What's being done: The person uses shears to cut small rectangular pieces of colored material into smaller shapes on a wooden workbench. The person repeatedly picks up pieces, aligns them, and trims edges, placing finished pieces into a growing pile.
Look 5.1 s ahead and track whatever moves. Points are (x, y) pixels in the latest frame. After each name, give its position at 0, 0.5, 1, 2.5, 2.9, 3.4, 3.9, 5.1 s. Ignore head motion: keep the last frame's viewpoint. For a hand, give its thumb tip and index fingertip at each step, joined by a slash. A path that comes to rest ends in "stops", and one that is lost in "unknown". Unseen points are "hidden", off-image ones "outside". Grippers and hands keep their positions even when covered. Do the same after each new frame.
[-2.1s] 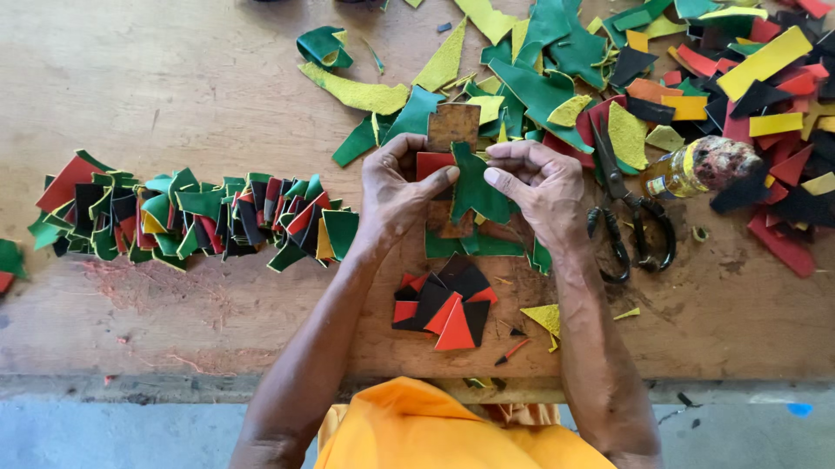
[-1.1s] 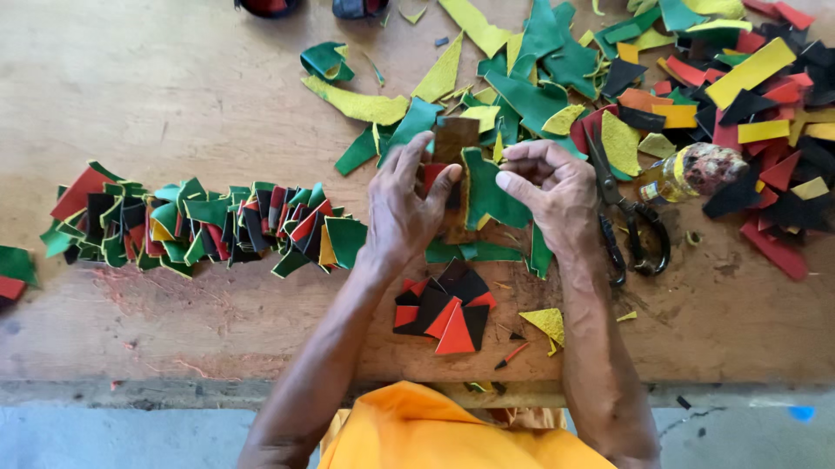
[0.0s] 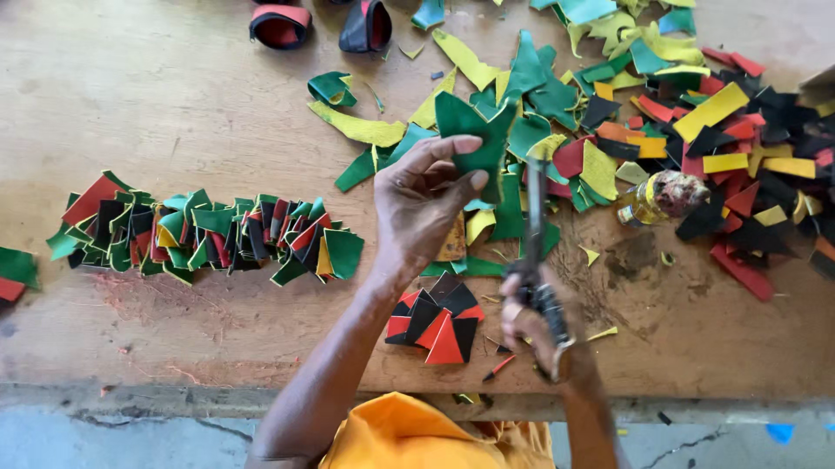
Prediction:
green leather piece: (478, 141) (483, 133) (486, 136) (489, 135) (493, 134) (491, 137) (495, 142) (505, 161)
black-handled shears: (535, 267) (506, 270) (504, 274) (503, 269) (507, 261) (502, 258) (506, 251) (515, 243)
left hand: (484, 179)/(476, 142) (492, 175)/(482, 139) (497, 176)/(486, 139) (501, 180)/(490, 142) (503, 181)/(493, 141) (501, 181)/(492, 143) (502, 187)/(499, 145) (515, 213)/(517, 157)
right hand: (507, 308)/(511, 287) (477, 304)/(484, 288) (477, 299)/(485, 294) (479, 304)/(480, 284) (478, 290)/(486, 287) (476, 275)/(483, 287) (477, 277)/(484, 279) (487, 260)/(492, 265)

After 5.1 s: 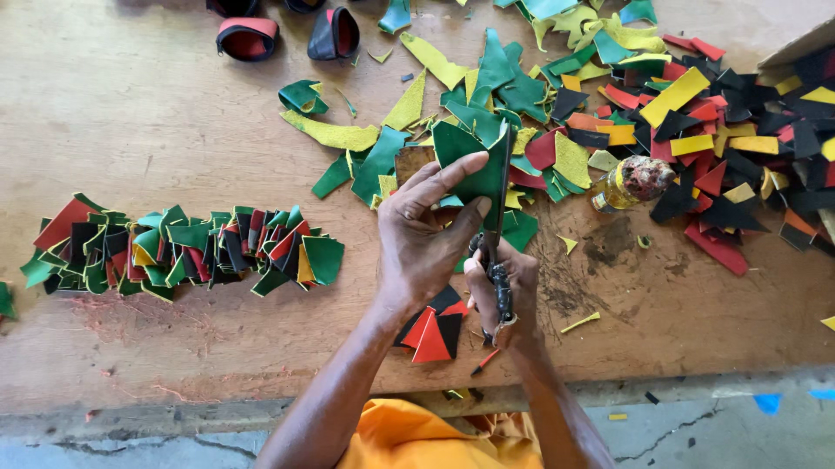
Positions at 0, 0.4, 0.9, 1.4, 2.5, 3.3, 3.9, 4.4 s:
green leather piece: (472, 159) (476, 165) (473, 177) (468, 197) (474, 191) (451, 191) (440, 201) (441, 200)
red and black striped leather piece: hidden hidden hidden hidden (417, 214) (414, 189) (401, 194) (403, 193)
brown rectangular template: (417, 182) (417, 182) (417, 182) (417, 182) (426, 210) (424, 181) (413, 187) (417, 186)
black-handled shears: (493, 241) (497, 237) (521, 226) (548, 212) (553, 223) stops
left hand: (486, 209)/(483, 155) (487, 215)/(488, 164) (474, 205)/(459, 171) (454, 213)/(455, 173) (409, 211)/(402, 181) (417, 189)/(411, 163) (418, 190)/(393, 171) (416, 188)/(397, 170)
right hand: (465, 259)/(470, 264) (469, 258)/(473, 261) (496, 242)/(506, 256) (526, 230)/(564, 190) (481, 187)/(482, 186) (456, 188)/(461, 188) (446, 190)/(443, 179) (444, 200)/(447, 179)

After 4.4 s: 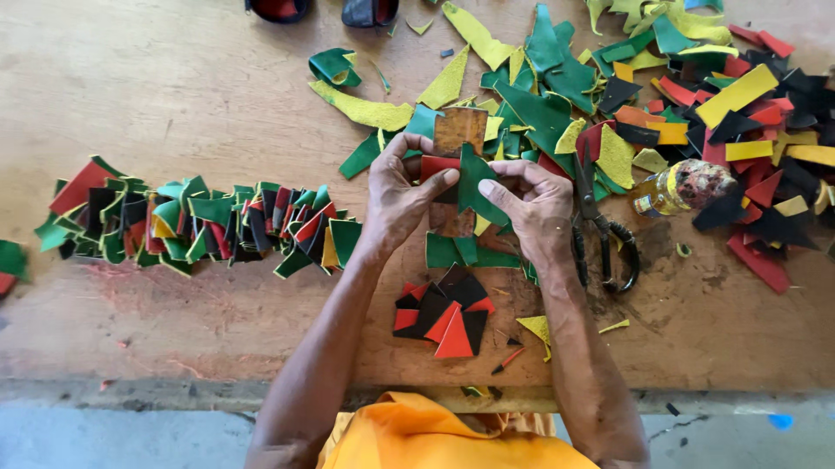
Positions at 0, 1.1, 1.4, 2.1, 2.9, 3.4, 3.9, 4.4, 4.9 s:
green leather piece: (478, 185) (478, 188) (484, 194) (513, 195) (358, 208) (350, 226) stops
red and black striped leather piece: (440, 176) (441, 176) (448, 178) (405, 211) hidden hidden hidden hidden hidden
brown rectangular template: (457, 171) (460, 169) (467, 171) (471, 176) stops
red and black triangle-patterned leather piece: (461, 332) (461, 332) (461, 332) (461, 332) (461, 332) (461, 332) (469, 324) (490, 245) (491, 181)
left hand: (455, 172)/(435, 150) (463, 170)/(443, 146) (469, 177)/(448, 148) (402, 208)/(400, 197) (345, 239)/(345, 205) (379, 244)/(361, 214) (436, 339)/(440, 282) (487, 249)/(484, 225) (466, 167)/(446, 150)
right hand: (484, 187)/(489, 165) (499, 177)/(494, 165) (487, 185)/(494, 169) (497, 192)/(509, 166) (363, 228)/(338, 187) (467, 229)/(459, 211) (487, 322)/(489, 302) (517, 232)/(511, 237) (507, 177)/(504, 166)

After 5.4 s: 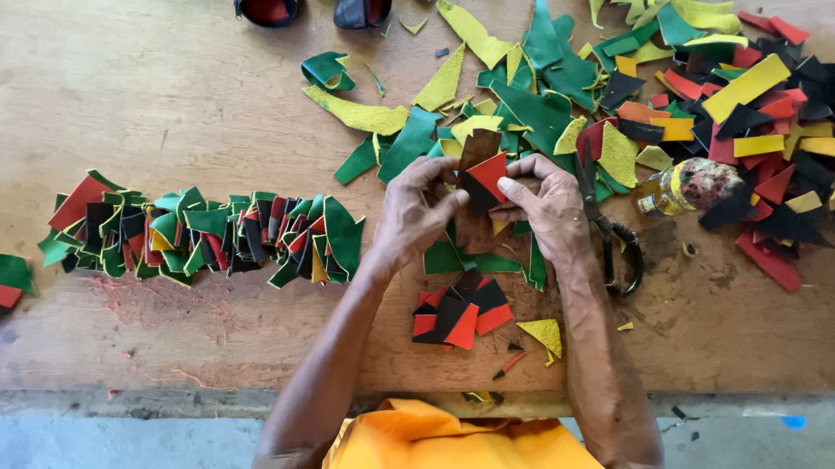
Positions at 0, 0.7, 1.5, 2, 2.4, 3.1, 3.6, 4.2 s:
red and black triangle-patterned leather piece: (485, 182) (486, 189) (467, 185) (470, 188) (466, 179) (464, 190) (463, 200) (457, 200)
left hand: (466, 196)/(461, 159) (455, 186)/(461, 164) (451, 174)/(456, 162) (450, 169)/(461, 163) (459, 183)/(454, 167) (456, 190)/(454, 164) (457, 202)/(441, 149) (455, 188)/(449, 147)

